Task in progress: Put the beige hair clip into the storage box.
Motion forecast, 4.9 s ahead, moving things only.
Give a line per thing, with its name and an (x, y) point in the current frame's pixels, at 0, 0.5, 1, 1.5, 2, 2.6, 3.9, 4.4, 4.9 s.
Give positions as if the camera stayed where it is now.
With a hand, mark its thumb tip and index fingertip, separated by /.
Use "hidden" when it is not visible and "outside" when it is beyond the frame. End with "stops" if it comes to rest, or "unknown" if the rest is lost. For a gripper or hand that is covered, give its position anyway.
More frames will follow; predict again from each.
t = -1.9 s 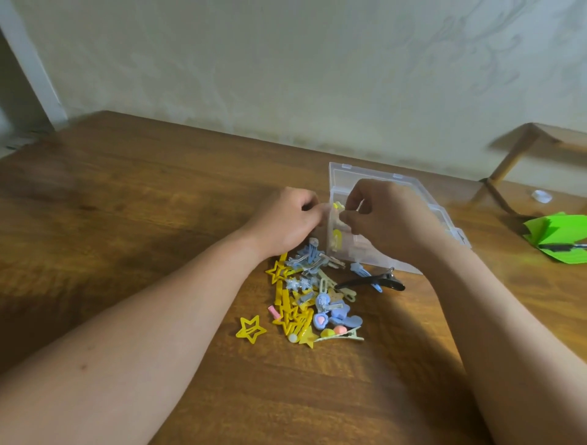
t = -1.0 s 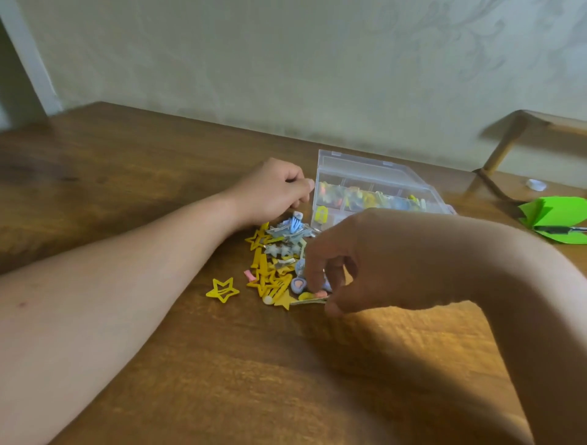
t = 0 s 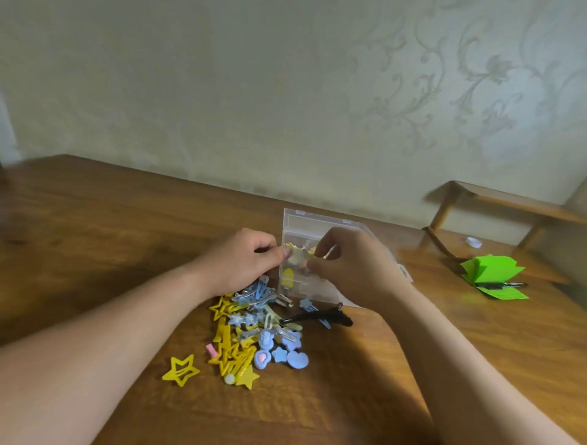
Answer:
blue star-and-heart hair clip: (291, 358) (291, 358) (291, 358) (291, 358) (291, 358) (291, 358) (291, 358) (291, 358) (306, 304)
left hand: (289, 249)/(266, 272) (291, 249)/(268, 271) (291, 250)/(268, 271) (293, 247)/(271, 268) (291, 248)/(271, 269) (291, 248)/(270, 270) (291, 250)/(267, 271) (285, 237)/(277, 266) (287, 235)/(276, 266)
right hand: (308, 258)/(318, 256) (307, 264)/(311, 269) (311, 264)/(322, 285) (283, 335)/(286, 323) (289, 334)/(281, 333) (308, 255)/(314, 258) (307, 250)/(308, 278) (289, 339)/(293, 334) (299, 293)/(306, 293)

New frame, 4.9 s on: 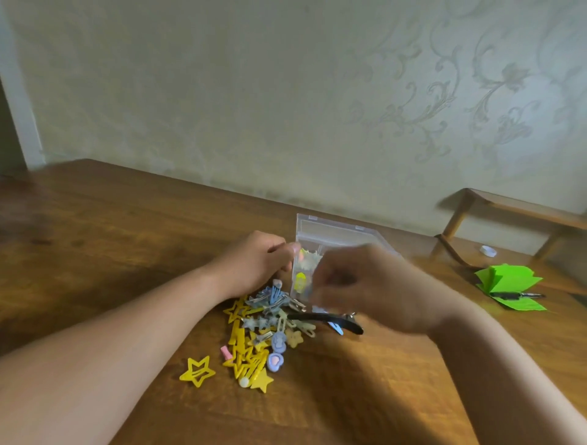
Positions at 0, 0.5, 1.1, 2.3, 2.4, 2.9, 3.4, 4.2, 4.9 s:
beige hair clip: (284, 317) (284, 317) (284, 317) hidden hidden (330, 288) stops
beige slotted hair clip: (304, 327) (304, 327) (304, 327) (304, 327) (304, 327) (304, 327) (304, 327) (370, 268) (366, 250)
right hand: (312, 298)/(319, 298) (375, 259)/(380, 262) (314, 285)/(318, 290) (350, 280)/(352, 283) (346, 281)/(351, 286) (336, 270)/(342, 283) (315, 316)/(291, 297) (367, 246)/(363, 243) (375, 252)/(370, 247)

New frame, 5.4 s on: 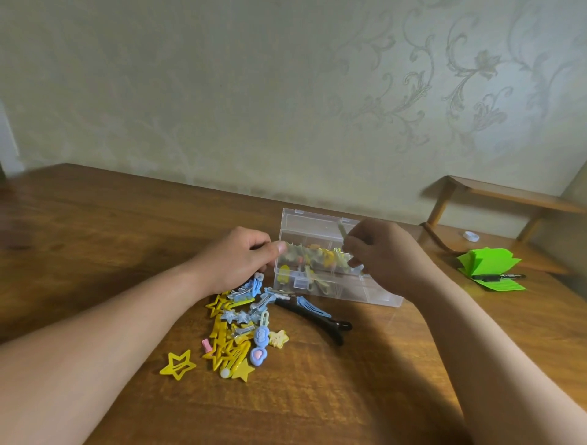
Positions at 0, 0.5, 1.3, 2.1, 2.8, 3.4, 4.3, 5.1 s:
blue flower-and-heart hair clip: (260, 343) (260, 343) (260, 343) (260, 343) (260, 343) (260, 343) (340, 251) hidden
right hand: (350, 237)/(347, 243) (331, 268)/(333, 274) (310, 288)/(314, 300) (315, 298)/(323, 309) (341, 271)/(348, 281) (292, 265)/(295, 271) (344, 249)/(344, 256) (328, 267)/(340, 282)

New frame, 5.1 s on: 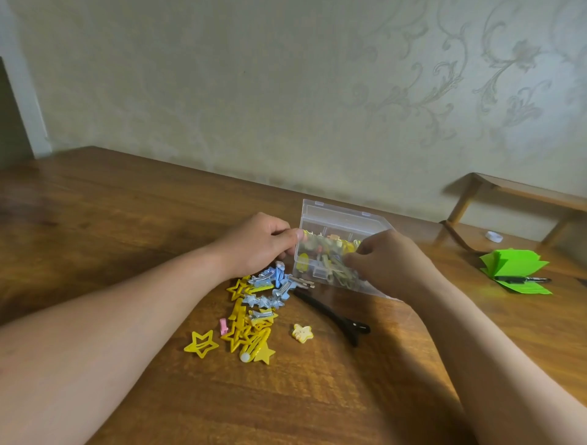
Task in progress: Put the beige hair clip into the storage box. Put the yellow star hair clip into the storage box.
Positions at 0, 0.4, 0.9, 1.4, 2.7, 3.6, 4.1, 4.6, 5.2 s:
small yellow metal-backed hair clip: (262, 317) (262, 317) (262, 317) (262, 317) (262, 317) (261, 320) (331, 236) hidden hidden
left hand: (301, 230)/(292, 256) (300, 230)/(285, 258) (302, 228)/(290, 256) (302, 229)/(290, 256) (294, 225)/(282, 254) (295, 228)/(290, 254) (297, 226)/(277, 253) (296, 225)/(292, 254) (291, 226)/(276, 251)
right hand: (348, 258)/(359, 274) (346, 245)/(352, 260) (298, 334)/(299, 319) (301, 339)/(308, 326) (295, 256)/(286, 259) (268, 326)/(266, 314) (341, 242)/(337, 237) (309, 232)/(314, 252) (277, 278)/(272, 277)

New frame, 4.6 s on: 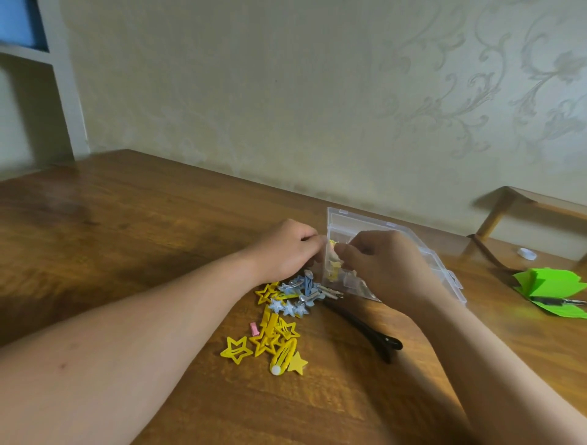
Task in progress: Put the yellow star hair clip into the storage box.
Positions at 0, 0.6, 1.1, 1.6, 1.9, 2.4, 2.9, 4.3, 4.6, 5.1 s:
yellow snap clip with white bead: (283, 357) (283, 357) (282, 357) (356, 240) (335, 259) hidden hidden hidden hidden hidden
yellow open star hair clip: (274, 331) (274, 331) (274, 331) (274, 331) (274, 331) (274, 331) (274, 331) (400, 288) (396, 291) hidden
left hand: (326, 235)/(320, 263) (321, 235)/(306, 259) (320, 235)/(317, 259) stops
right hand: (339, 242)/(344, 263) (310, 288)/(305, 287) (286, 367)/(282, 343) (360, 244)/(359, 245) (345, 248)/(345, 264) (354, 251)/(349, 256) (303, 311)/(297, 303) (399, 275)/(411, 286) (395, 269)/(404, 280) (308, 323)/(303, 313)

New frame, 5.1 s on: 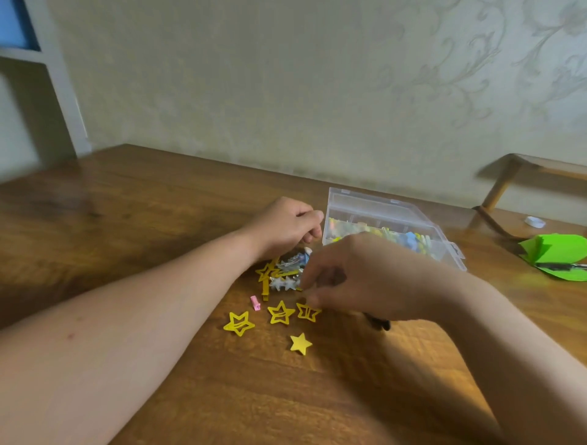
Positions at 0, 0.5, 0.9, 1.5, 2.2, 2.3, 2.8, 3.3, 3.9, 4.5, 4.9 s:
yellow open star hair clip: (308, 311) (309, 307) (366, 228) (381, 242) (399, 258) (401, 260) (401, 260) (401, 260) hidden hidden hidden
yellow open star hair clip: (281, 313) (281, 313) (281, 313) (281, 313) (281, 313) (281, 313) (281, 313) (375, 217) (403, 260) hidden hidden
right hand: (307, 296)/(303, 288) (308, 296)/(318, 293) (375, 219)/(372, 219) (412, 237)/(410, 238) (413, 226)/(407, 228) (400, 227)/(394, 229) (283, 302)/(278, 292) (381, 221)/(384, 220) (403, 251)/(399, 254) (323, 276)/(318, 268) (296, 349)/(299, 330)

